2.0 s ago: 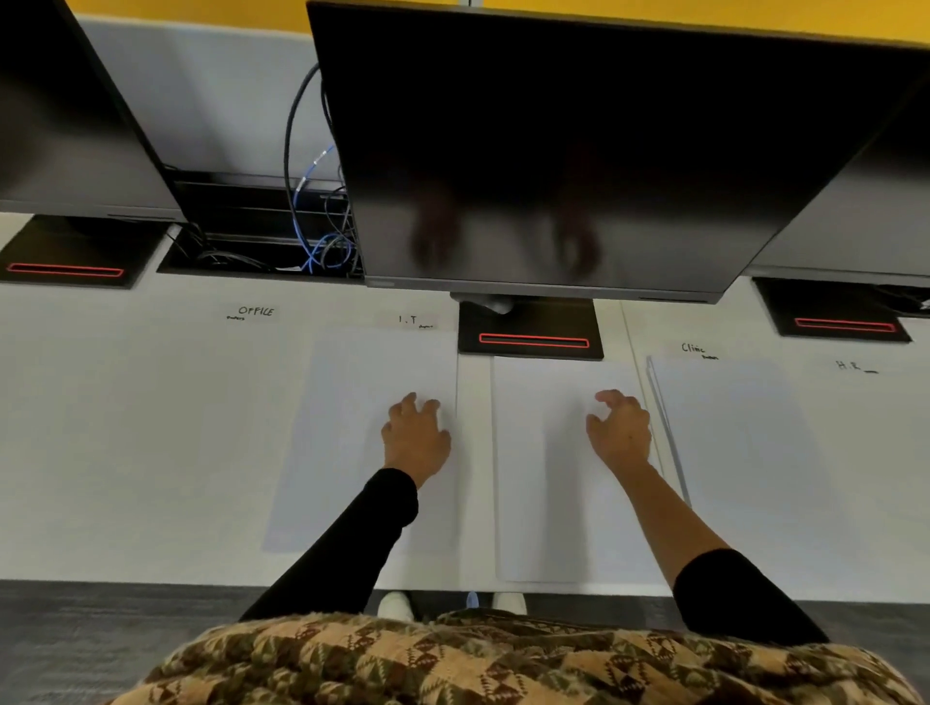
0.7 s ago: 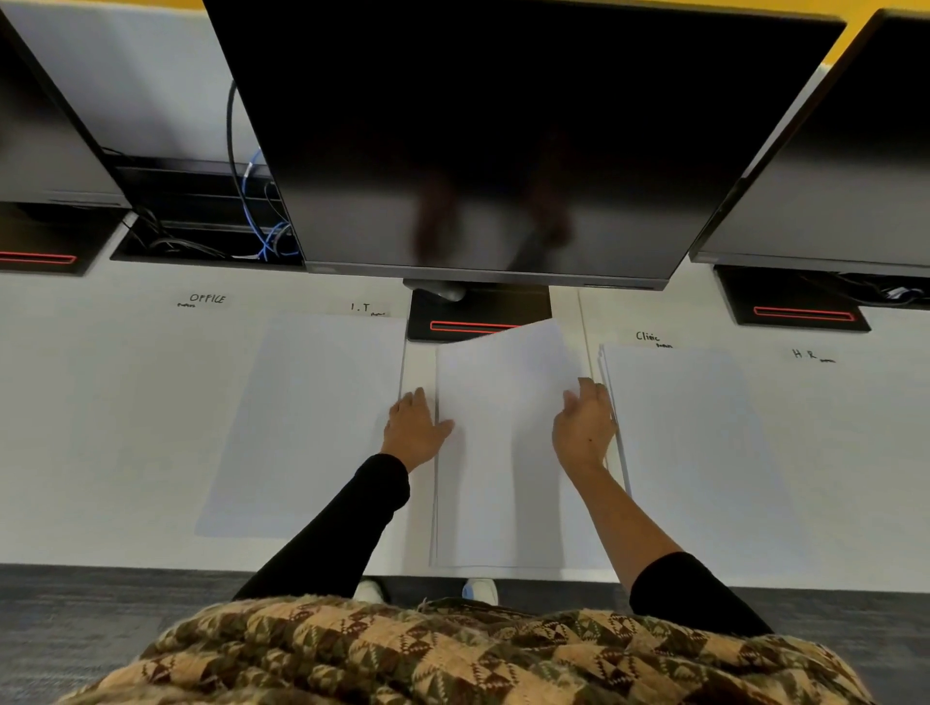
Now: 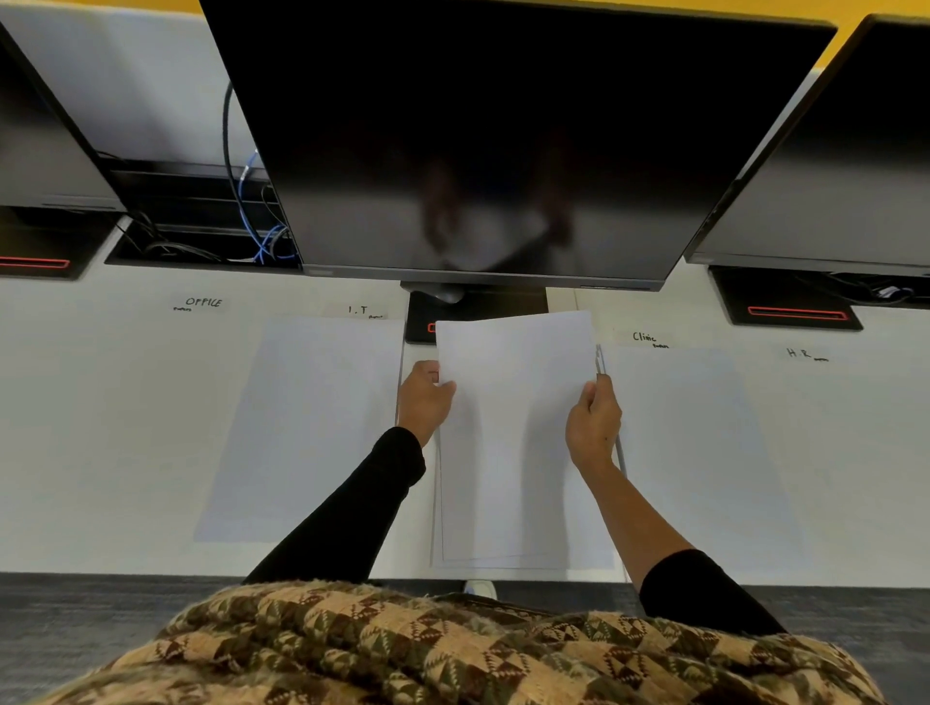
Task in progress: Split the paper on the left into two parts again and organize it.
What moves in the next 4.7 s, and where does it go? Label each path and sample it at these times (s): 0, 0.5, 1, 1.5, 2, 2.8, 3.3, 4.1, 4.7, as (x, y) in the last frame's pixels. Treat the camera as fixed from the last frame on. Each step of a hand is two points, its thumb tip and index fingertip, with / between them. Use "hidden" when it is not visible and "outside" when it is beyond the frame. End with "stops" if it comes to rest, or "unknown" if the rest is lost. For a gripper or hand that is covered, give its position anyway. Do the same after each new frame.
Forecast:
white paper sheet: (519, 436) (521, 454) (518, 455) (522, 449) (549, 300) (257, 307) (145, 406) (116, 410) (116, 410)
left hand: (451, 379)/(437, 366) (465, 402)/(457, 383) (457, 402)/(440, 392) (457, 396)/(450, 381) (462, 285)/(461, 270) (159, 328)/(171, 315) (49, 411)/(67, 401) (46, 429)/(27, 410) (339, 395)/(348, 374)
right hand: (593, 384)/(582, 394) (570, 399)/(588, 388) (569, 418)/(589, 395) (568, 419)/(594, 394) (638, 293)/(650, 284) (330, 337)/(341, 321) (302, 424)/(333, 391) (394, 382)/(404, 375) (505, 420)/(564, 391)

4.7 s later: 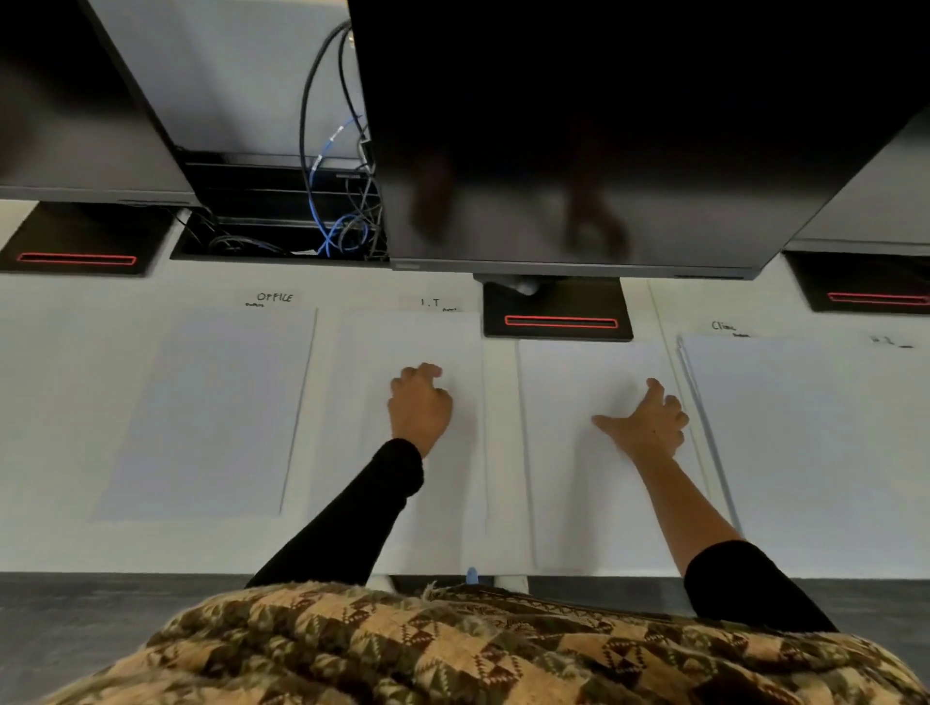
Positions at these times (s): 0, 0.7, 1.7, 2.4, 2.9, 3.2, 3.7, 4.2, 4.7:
white paper sheet: (607, 451) (603, 447) (629, 310) (418, 300) (237, 364) (230, 404) (217, 409) stops
left hand: (431, 392)/(435, 370) (534, 433)/(524, 403) (553, 344)/(536, 324) (325, 324)/(327, 334) (157, 391)/(165, 398) (150, 416)/(149, 410) (178, 412)/(157, 392) (466, 398)/(460, 373) (548, 429)/(525, 416)
right hand: (593, 414)/(652, 384) (641, 405)/(680, 372) (700, 344)/(706, 326) (508, 337)/(495, 345) (395, 429)/(410, 396) (400, 428)/(412, 395) (491, 380)/(494, 368) (620, 416)/(649, 377) (625, 431)/(657, 387)

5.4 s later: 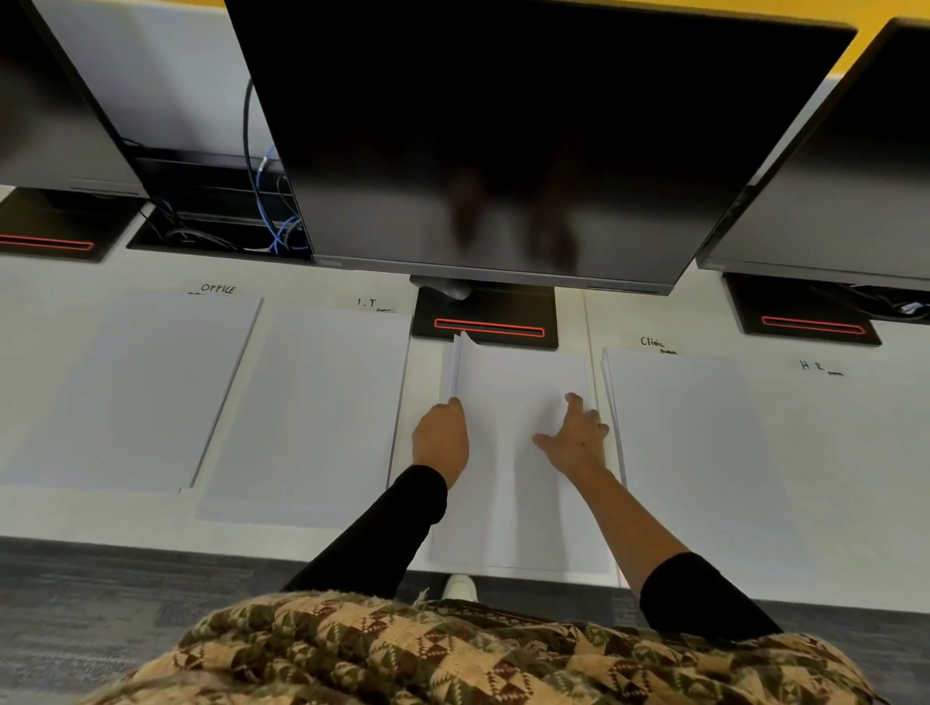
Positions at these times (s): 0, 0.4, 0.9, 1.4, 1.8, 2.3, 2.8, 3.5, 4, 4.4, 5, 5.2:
white paper sheet: (523, 454) (526, 431) (518, 305) (395, 306) (311, 389) (313, 414) stops
white paper sheet: hidden hidden (518, 458) (518, 458) (518, 458) (518, 458) (518, 458) (518, 458) (527, 454) (527, 453) (522, 439) (526, 373)
left hand: (450, 424)/(450, 403) (450, 398)/(461, 383) (431, 311)/(431, 286) (302, 310)/(309, 306) (234, 382)/(243, 374) (251, 413)/(245, 392) (310, 401)/(295, 364) (457, 429)/(446, 425) (458, 438)/(451, 403) (456, 437)/(450, 403) (456, 409)/(459, 387) (444, 355)/(454, 332)
right hand: (534, 433)/(569, 396) (548, 405)/(606, 380) (600, 308)/(604, 311) (479, 337)/(480, 335) (392, 396)/(392, 398) (381, 414)/(404, 394) (473, 392)/(488, 375) (532, 432)/(577, 395) (536, 432)/(574, 396) (538, 433)/(572, 398) (541, 426)/(592, 396) (576, 365)/(613, 349)

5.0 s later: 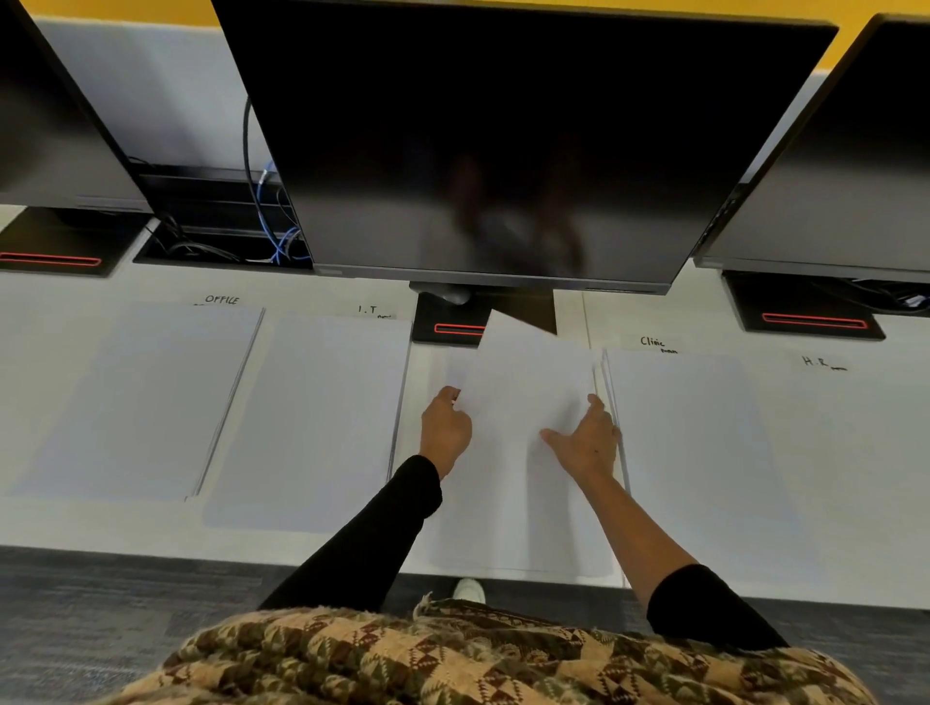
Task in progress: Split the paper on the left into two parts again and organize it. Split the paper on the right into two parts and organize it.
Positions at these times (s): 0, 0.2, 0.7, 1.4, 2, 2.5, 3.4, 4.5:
white paper sheet: (523, 440) (524, 375) (499, 311) (144, 328) (162, 408) (169, 392) stops
white paper sheet: hidden (517, 458) (517, 458) (517, 458) (517, 458) (517, 458) (517, 458) (534, 406)
left hand: (456, 412)/(459, 391) (443, 359)/(452, 336) (419, 366)/(415, 345) (33, 363)/(45, 351) (76, 425)/(75, 409) (81, 421)/(63, 405) (441, 445)/(442, 449) (440, 384)/(448, 373)
right hand: (541, 428)/(592, 396) (575, 366)/(611, 349) (564, 363)/(562, 357) (220, 371)/(223, 374) (222, 423)/(210, 416) (205, 406)/(233, 381) (551, 443)/(571, 409) (583, 380)/(620, 368)

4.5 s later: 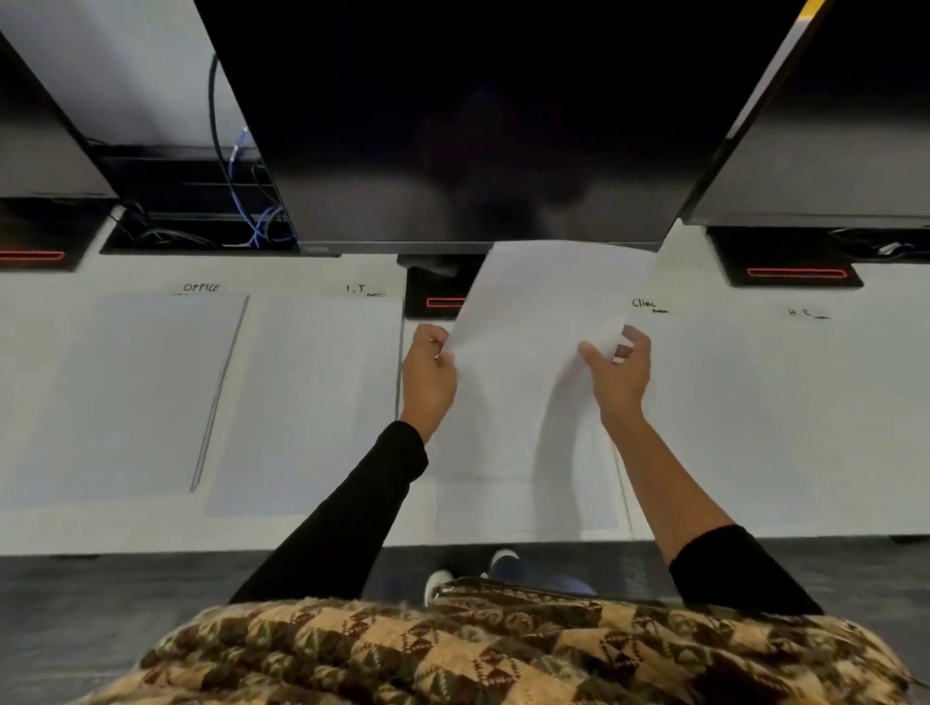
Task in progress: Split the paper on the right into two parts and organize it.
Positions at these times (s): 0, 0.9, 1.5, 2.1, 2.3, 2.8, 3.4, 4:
white paper sheet: (535, 371) (717, 279) (848, 390) (878, 409) stops
left hand: (440, 356)/(448, 344) (652, 304)/(627, 281) (732, 449)/(691, 398) (723, 444)/(685, 395) (705, 419)/(669, 380) (545, 433)/(518, 406) (479, 438)/(426, 406) (446, 431)/(432, 407)
right hand: (581, 341)/(617, 328) (783, 300)/(787, 307) outside/(924, 388) outside (909, 412)/(928, 403) (731, 384)/(718, 369) (581, 429)/(572, 397) (569, 428)/(574, 387)

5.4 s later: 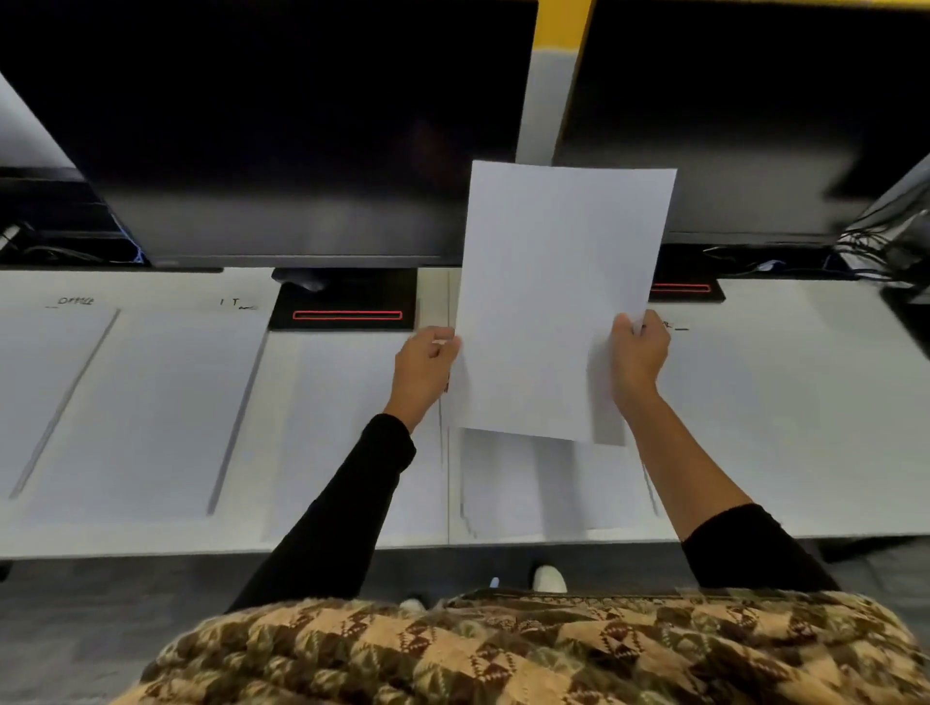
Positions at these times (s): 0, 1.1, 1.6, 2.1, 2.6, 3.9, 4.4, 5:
white paper sheet: (555, 302) (698, 414) (698, 414) (698, 414) (698, 414) (698, 414) (698, 414) hidden
white paper sheet: (356, 429) (356, 429) (356, 429) (356, 429) (356, 429) (417, 272) (678, 357) (697, 420)
left hand: (456, 337)/(454, 332) (575, 454)/(544, 401) (427, 420)/(401, 395) (316, 433)/(279, 407) (290, 437)/(285, 435) (337, 299)/(340, 304) (586, 407)/(566, 386) (587, 427)/(564, 394)
right hand: (622, 320)/(614, 320) (754, 402)/(763, 379) (515, 385)/(502, 381) (401, 423)/(408, 391) (407, 422)/(415, 391) (490, 311)/(487, 305) (741, 363)/(746, 363) (767, 420)/(773, 407)

